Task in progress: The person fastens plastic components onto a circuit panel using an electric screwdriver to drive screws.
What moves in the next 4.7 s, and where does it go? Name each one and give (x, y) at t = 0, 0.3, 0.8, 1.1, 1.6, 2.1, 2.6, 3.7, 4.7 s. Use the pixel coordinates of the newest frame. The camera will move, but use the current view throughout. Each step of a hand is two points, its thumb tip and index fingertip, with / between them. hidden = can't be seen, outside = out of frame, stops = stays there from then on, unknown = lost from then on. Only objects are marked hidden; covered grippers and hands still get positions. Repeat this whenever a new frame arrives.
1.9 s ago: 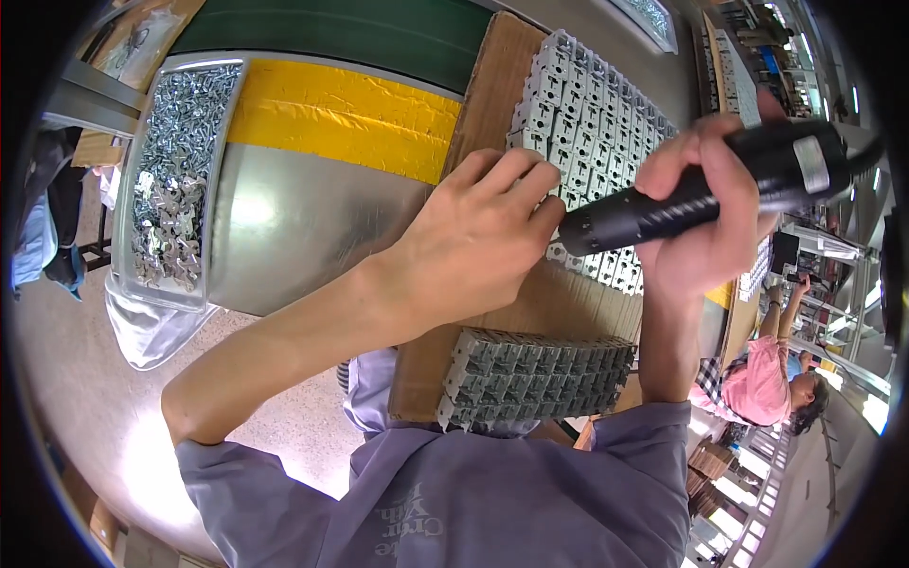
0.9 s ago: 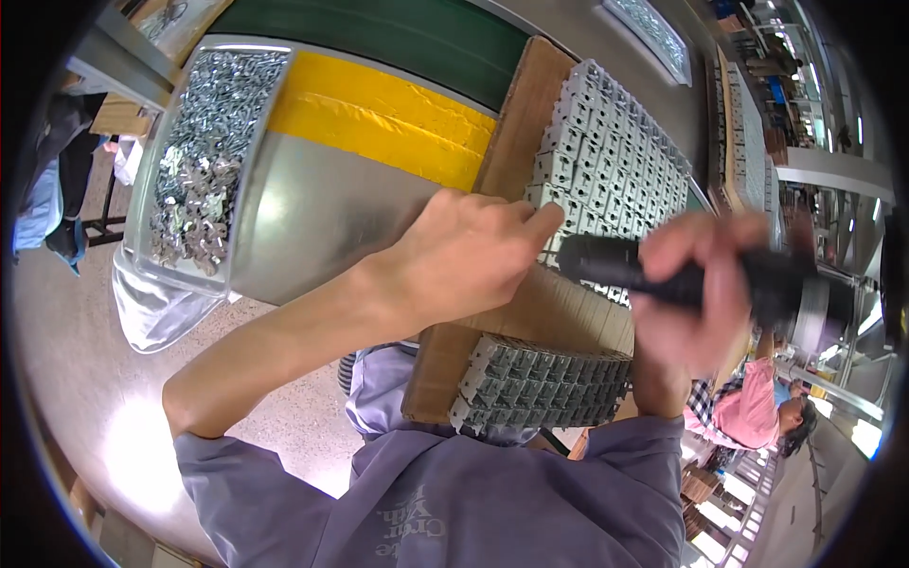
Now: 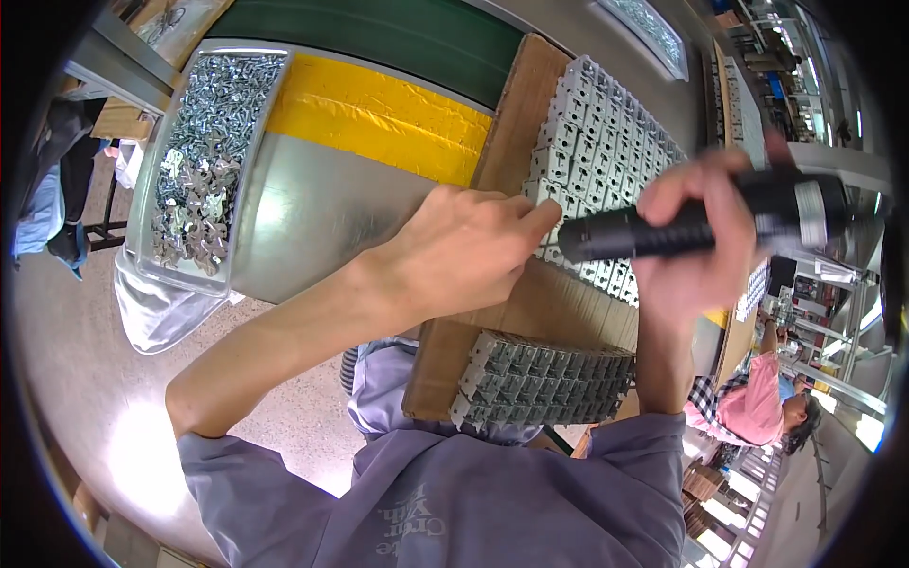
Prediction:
black electric screwdriver: (710, 223) (716, 240) (715, 247) (688, 336) (758, 257) (633, 166) (628, 202) (643, 301) (648, 314)
row of white and grey plastic components: (599, 274) (599, 274) (599, 274) (599, 274) (599, 274) (599, 274) (599, 274) (569, 270) (572, 328)
left hand: (511, 238)/(528, 219) (512, 242)/(533, 223) (509, 246)/(527, 226) (508, 245)/(523, 225) (638, 363)/(634, 324) (607, 323)/(607, 287) (611, 336)/(607, 300) (502, 272)/(515, 213) (519, 300)/(500, 298)
right hand: (713, 180)/(741, 116) (694, 192)/(761, 109) (712, 191)/(761, 122) (671, 325)/(700, 275) (812, 305)/(793, 181) (761, 496)/(745, 489) (730, 498)/(729, 483) (628, 322)/(664, 273) (630, 325)/(649, 305)

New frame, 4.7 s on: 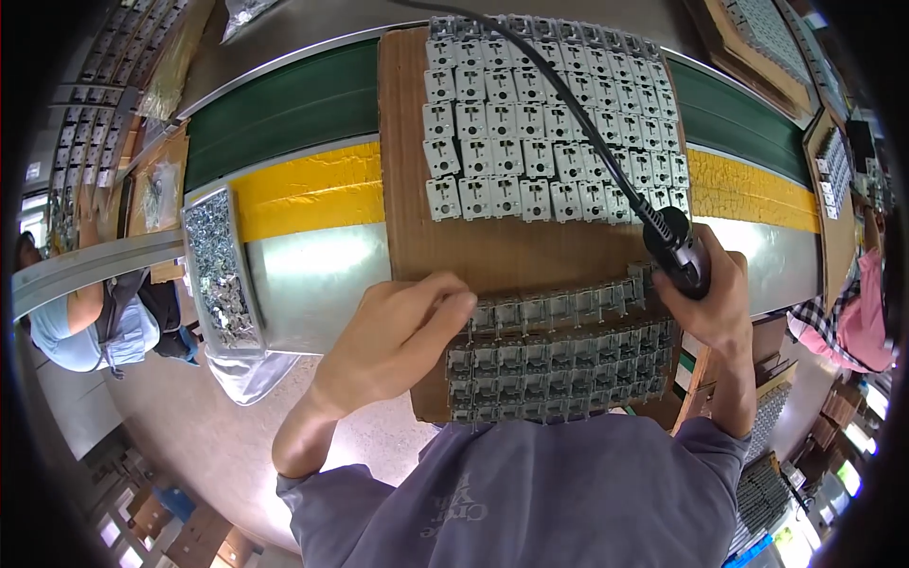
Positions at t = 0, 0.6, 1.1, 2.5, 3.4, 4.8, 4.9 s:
black electric screwdriver: (679, 256) (677, 280) (674, 277) (695, 205) (807, 271) (815, 190) (812, 180)
left hand: (465, 302)/(461, 301) (472, 328)/(463, 307) (437, 370)/(429, 295) (474, 239)/(412, 146) (657, 215)/(669, 191) stops
right hand: (659, 277)/(678, 243) (666, 307)/(681, 262) (657, 309)/(674, 254) (672, 237)/(698, 173) (778, 218)/(799, 189) (782, 164)/(823, 105) (779, 163)/(826, 100)

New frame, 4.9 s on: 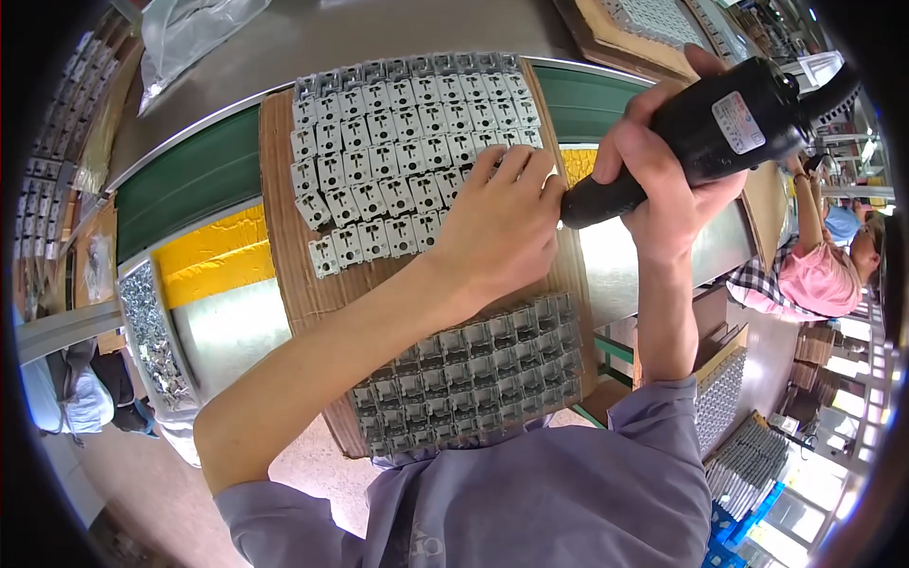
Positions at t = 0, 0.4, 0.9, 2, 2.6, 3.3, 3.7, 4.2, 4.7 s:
black electric screwdriver: (685, 142) (701, 218) (702, 208) (682, 174) (678, 167) (672, 228) (656, 213) (665, 225) (597, 99)
left hand: (545, 220)/(547, 192) (542, 227)/(549, 196) (541, 228)/(548, 195) (524, 221)/(524, 200) (522, 223)/(521, 200) (500, 227)/(504, 201) (504, 227)/(506, 199) (494, 240)/(497, 206) (481, 229)/(477, 205)
right hand: (634, 136)/(693, 52) (635, 202)/(675, 157) (627, 187)/(674, 129) (632, 148)/(699, 51) (625, 145)/(686, 75) (586, 193)/(688, 86) (558, 197)/(603, 71) (614, 210)/(698, 122) (534, 100)/(591, 14)

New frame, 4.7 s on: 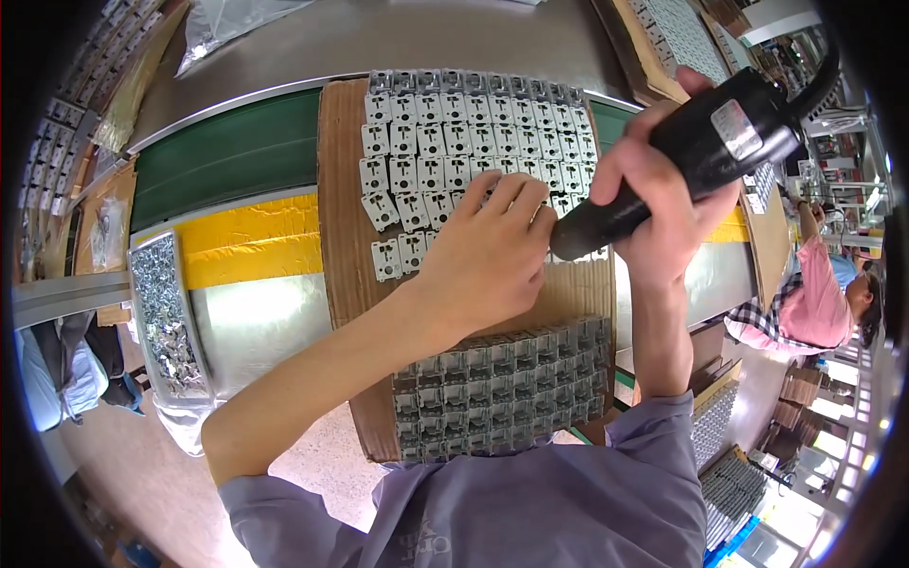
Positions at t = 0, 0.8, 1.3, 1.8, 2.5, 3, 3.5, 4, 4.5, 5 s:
black electric screwdriver: (679, 163) (671, 215) (664, 215) (665, 254) (637, 261) (638, 274) (583, 165) (597, 233) (542, 263) (532, 228)
left hand: (534, 250)/(535, 227) (516, 252)/(517, 232) (513, 252)/(519, 227) (510, 254)/(515, 228) (492, 250)/(497, 227) (483, 263)/(491, 230) (468, 252)/(473, 229) (452, 255)/(458, 231) (446, 256)/(456, 230) (441, 254)/(447, 232)
right hand: (635, 155)/(682, 86) (597, 192)/(666, 94) (599, 210)/(691, 101) (600, 242)/(686, 140) (566, 237)/(674, 96) (604, 270)/(698, 176) (529, 156)/(581, 16) (575, 217)/(637, 62) (524, 248)/(591, 72) (498, 244)/(535, 151)

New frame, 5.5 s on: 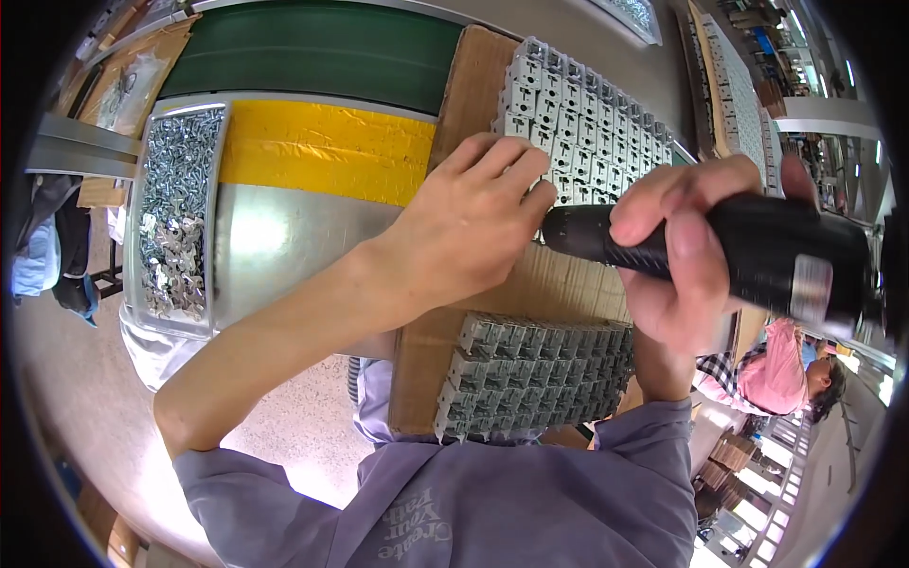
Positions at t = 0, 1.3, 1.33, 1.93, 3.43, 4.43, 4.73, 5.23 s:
black electric screwdriver: (713, 251) (692, 195) (690, 237) (691, 258) (655, 226) (645, 234) (644, 249) (650, 239)
row of white and grey plastic components: (573, 243) (573, 243) (573, 243) (593, 242) (605, 307) stops
row of white and grey plastic components: (520, 171) (520, 171) (520, 171) (520, 171) (592, 207) (586, 209) (587, 223) (607, 213)
left hand: (516, 231)/(537, 200) (481, 219)/(499, 193) (481, 218)/(499, 192) (492, 254)/(492, 192) (483, 200)/(477, 136) (485, 209)/(492, 146) (476, 228)/(492, 180) (546, 195)/(562, 174)
right hand: (686, 223)/(762, 126) (627, 121)/(670, 31) (620, 134)/(663, 39) (662, 270)/(695, 225) (634, 252)/(668, 204) (623, 254)/(658, 202) stops

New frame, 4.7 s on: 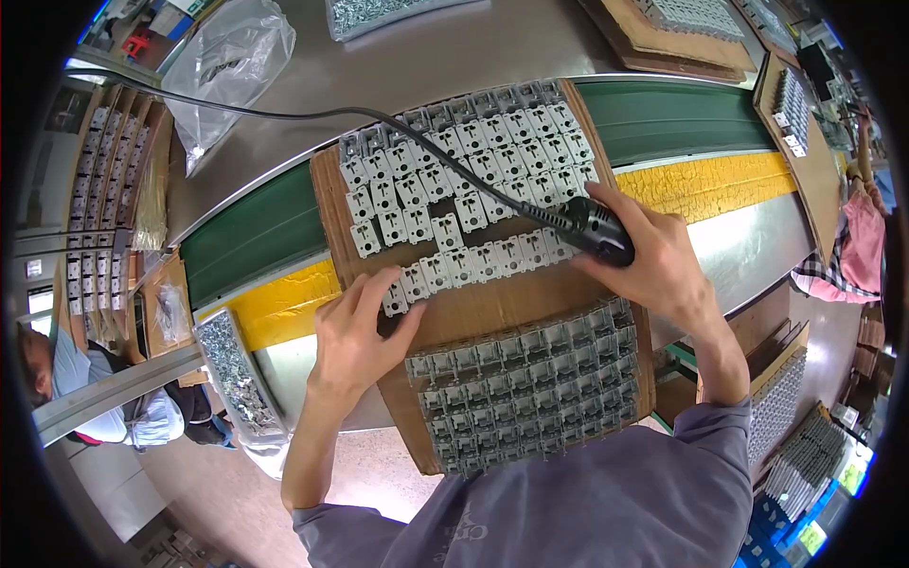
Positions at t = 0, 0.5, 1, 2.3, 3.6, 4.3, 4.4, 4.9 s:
black electric screwdriver: (596, 230) (600, 213) (600, 215) (756, 208) (739, 216) (726, 309) (736, 246) (691, 130)
left hand: (415, 307)/(393, 271) (434, 261)/(428, 240) (449, 257)/(438, 231) (593, 236)/(592, 203) (590, 221)/(594, 196) (601, 233)/(602, 197) (593, 234)/(594, 198) (573, 229)/(573, 197)
right hand: (585, 257)/(590, 181) (584, 251)/(590, 171) (586, 249)/(592, 174) (740, 181)/(809, 104) (698, 186)/(778, 84) (676, 293)/(712, 261) (683, 227)/(730, 152) (607, 125)/(657, 22)

